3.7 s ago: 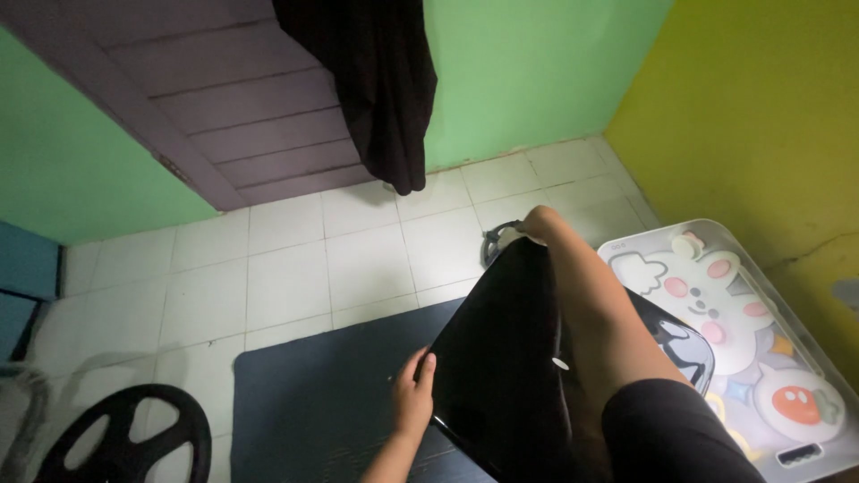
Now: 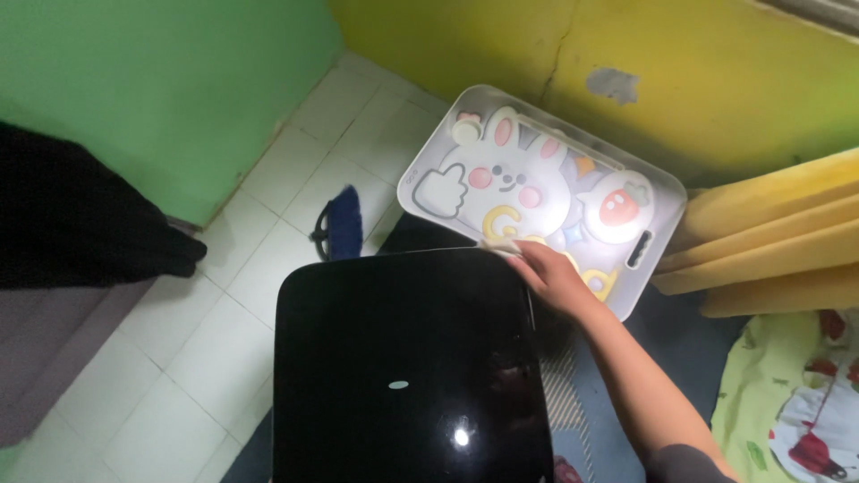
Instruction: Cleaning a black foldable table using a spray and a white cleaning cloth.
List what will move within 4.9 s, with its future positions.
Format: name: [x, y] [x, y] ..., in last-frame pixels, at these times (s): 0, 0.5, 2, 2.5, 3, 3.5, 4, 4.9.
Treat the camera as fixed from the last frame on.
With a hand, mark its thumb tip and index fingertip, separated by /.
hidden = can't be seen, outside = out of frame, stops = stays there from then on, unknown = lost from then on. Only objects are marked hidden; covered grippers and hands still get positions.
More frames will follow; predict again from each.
white cleaning cloth: [502, 247] [527, 265] outside [438, 384] [496, 295] [407, 454] [440, 352] [319, 277]
left hand: [328, 459]/[323, 451] outside/[285, 475] outside/[287, 467] outside/[282, 472] outside/[283, 473] outside/[288, 470] outside/[288, 471] outside/[289, 465]
right hand: [513, 262]/[511, 246] [536, 272]/[531, 275] outside [451, 414]/[436, 393] [487, 311]/[490, 294] [423, 476]/[408, 465] [434, 392]/[416, 346] [308, 297]/[293, 283]

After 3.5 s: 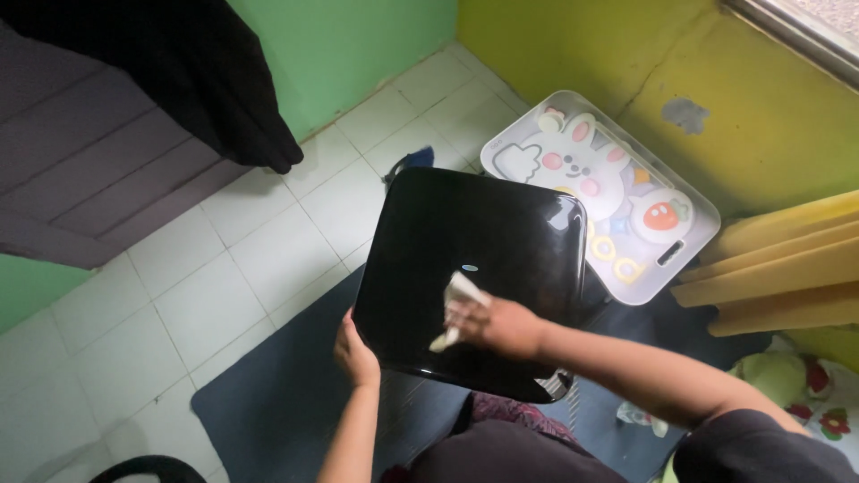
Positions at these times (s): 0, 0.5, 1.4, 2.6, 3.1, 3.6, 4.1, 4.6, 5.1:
white cleaning cloth: [460, 309] [512, 234] [422, 167] [499, 188] [498, 295] [539, 212] [536, 313] [569, 216] [579, 295]
right hand: [470, 328]/[459, 317] [496, 267]/[495, 224] [409, 180]/[399, 166] [500, 213]/[484, 192] [515, 317]/[486, 295] [536, 242]/[519, 218] [559, 333]/[523, 327] [576, 240]/[571, 216] [571, 311]/[570, 285]

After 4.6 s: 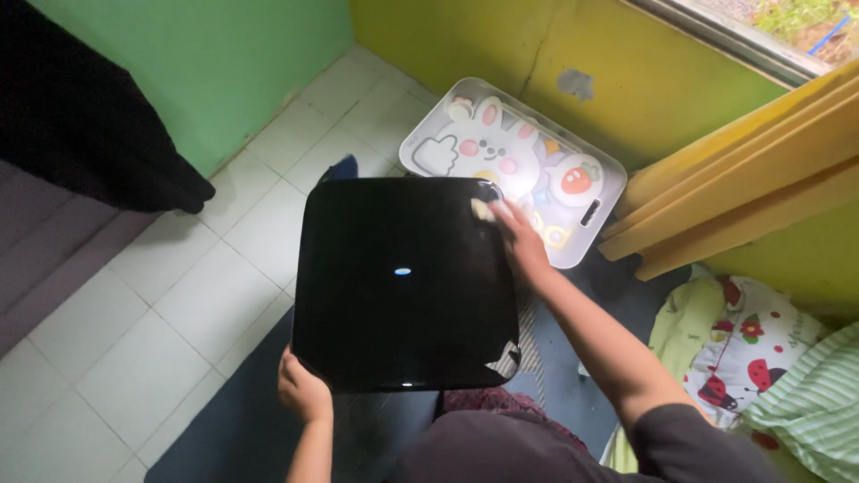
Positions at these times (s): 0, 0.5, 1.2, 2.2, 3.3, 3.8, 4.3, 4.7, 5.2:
white cleaning cloth: [491, 208] [515, 282] [446, 317] [472, 264] [472, 261] [451, 253] [445, 318] [512, 343] [510, 391]
left hand: [286, 356]/[295, 338] [285, 358]/[295, 337] [289, 358]/[295, 340] [294, 359]/[299, 343] [296, 347]/[284, 341] [292, 331]/[279, 331] [313, 352]/[294, 340] [321, 349]/[299, 327] [314, 373]/[290, 336]
right hand: [503, 229]/[492, 208] [511, 299]/[505, 275] [459, 324]/[432, 311] [469, 297]/[455, 274] [464, 297]/[446, 267] [450, 283]/[431, 264] [452, 346]/[431, 326] [503, 373]/[500, 339] [495, 404]/[513, 376]

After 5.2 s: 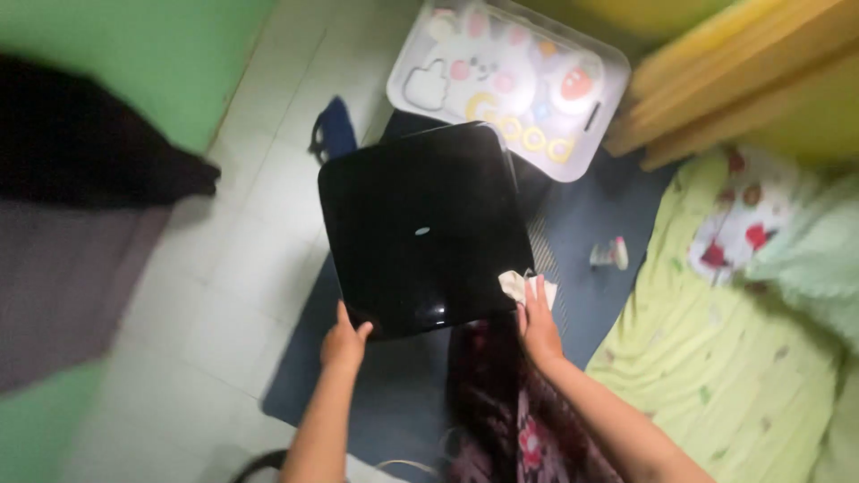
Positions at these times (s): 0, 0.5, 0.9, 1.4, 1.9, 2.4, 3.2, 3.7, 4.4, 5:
white cleaning cloth: [528, 288] [505, 299] [464, 328] [524, 282] [444, 325] [415, 339] [407, 308] [481, 262] [508, 302] [437, 315]
left hand: [370, 321]/[339, 300] [347, 267]/[340, 212] [363, 257]/[366, 199] [358, 248]/[361, 194] [380, 244]/[377, 189] [379, 246]/[374, 190] [371, 259]/[378, 217] [369, 259]/[377, 217] [368, 261]/[376, 219] [363, 255]/[376, 218]
right hand: [519, 302]/[527, 276] [506, 299]/[515, 297] [469, 320]/[466, 320] [530, 287]/[534, 284] [448, 328]/[439, 332] [419, 342]/[417, 340] [401, 323]/[402, 297] [464, 281]/[471, 251] [481, 303]/[503, 288] [425, 332]/[433, 309]

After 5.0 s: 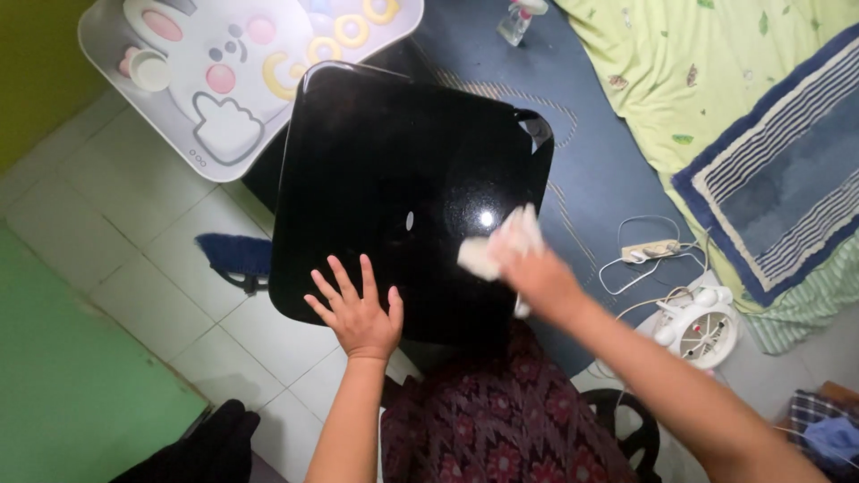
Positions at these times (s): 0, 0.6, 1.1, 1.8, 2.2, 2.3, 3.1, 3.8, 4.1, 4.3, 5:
white cleaning cloth: [501, 247] [471, 293] [477, 185] [487, 241] [488, 232] [490, 237] [305, 280] [281, 292] [284, 237] [291, 238] [294, 95]
left hand: [394, 289]/[363, 254] [394, 292]/[356, 258] [397, 294]/[357, 259] [395, 294]/[356, 262] [529, 280]/[520, 232] [521, 278]/[519, 248] [322, 296]/[300, 283] [268, 292]/[280, 278] [270, 224]/[264, 216] [291, 245]/[273, 236] [286, 70]/[279, 74]
right hand: [512, 271]/[495, 249] [476, 316]/[453, 291] [464, 217]/[457, 185] [519, 291]/[541, 253] [531, 309]/[525, 290] [523, 321]/[516, 304] [518, 292]/[523, 275] [512, 295]/[522, 277] [513, 296]/[517, 282] [516, 296]/[518, 278] [508, 302]/[509, 284]

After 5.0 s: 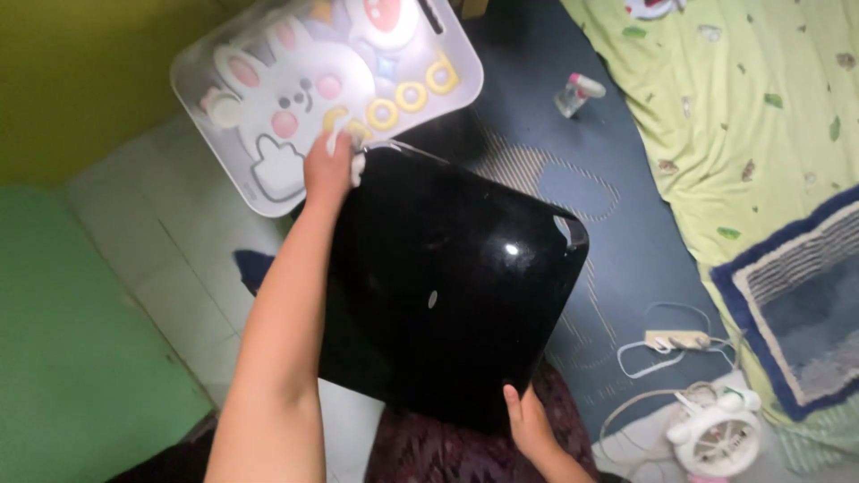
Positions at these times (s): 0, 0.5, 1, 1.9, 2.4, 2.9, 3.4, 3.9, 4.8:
white cleaning cloth: [349, 152] [397, 258] [381, 244] [423, 314] [468, 245] [428, 144] [495, 161] [545, 213] [499, 386]
left hand: [347, 134]/[340, 134] [414, 296]/[413, 262] [388, 265]/[377, 237] [416, 334]/[415, 308] [476, 263]/[478, 248] [449, 158]/[442, 139] [508, 180]/[507, 162] [553, 240]/[564, 215] [517, 412]/[534, 400]
right hand: [511, 388]/[515, 366] [507, 390]/[515, 368] [503, 388]/[512, 364] [506, 386]/[516, 358] [507, 387]/[516, 360] [504, 382]/[514, 355] [505, 382]/[515, 353] [496, 381]/[512, 350] [565, 309]/[534, 301]

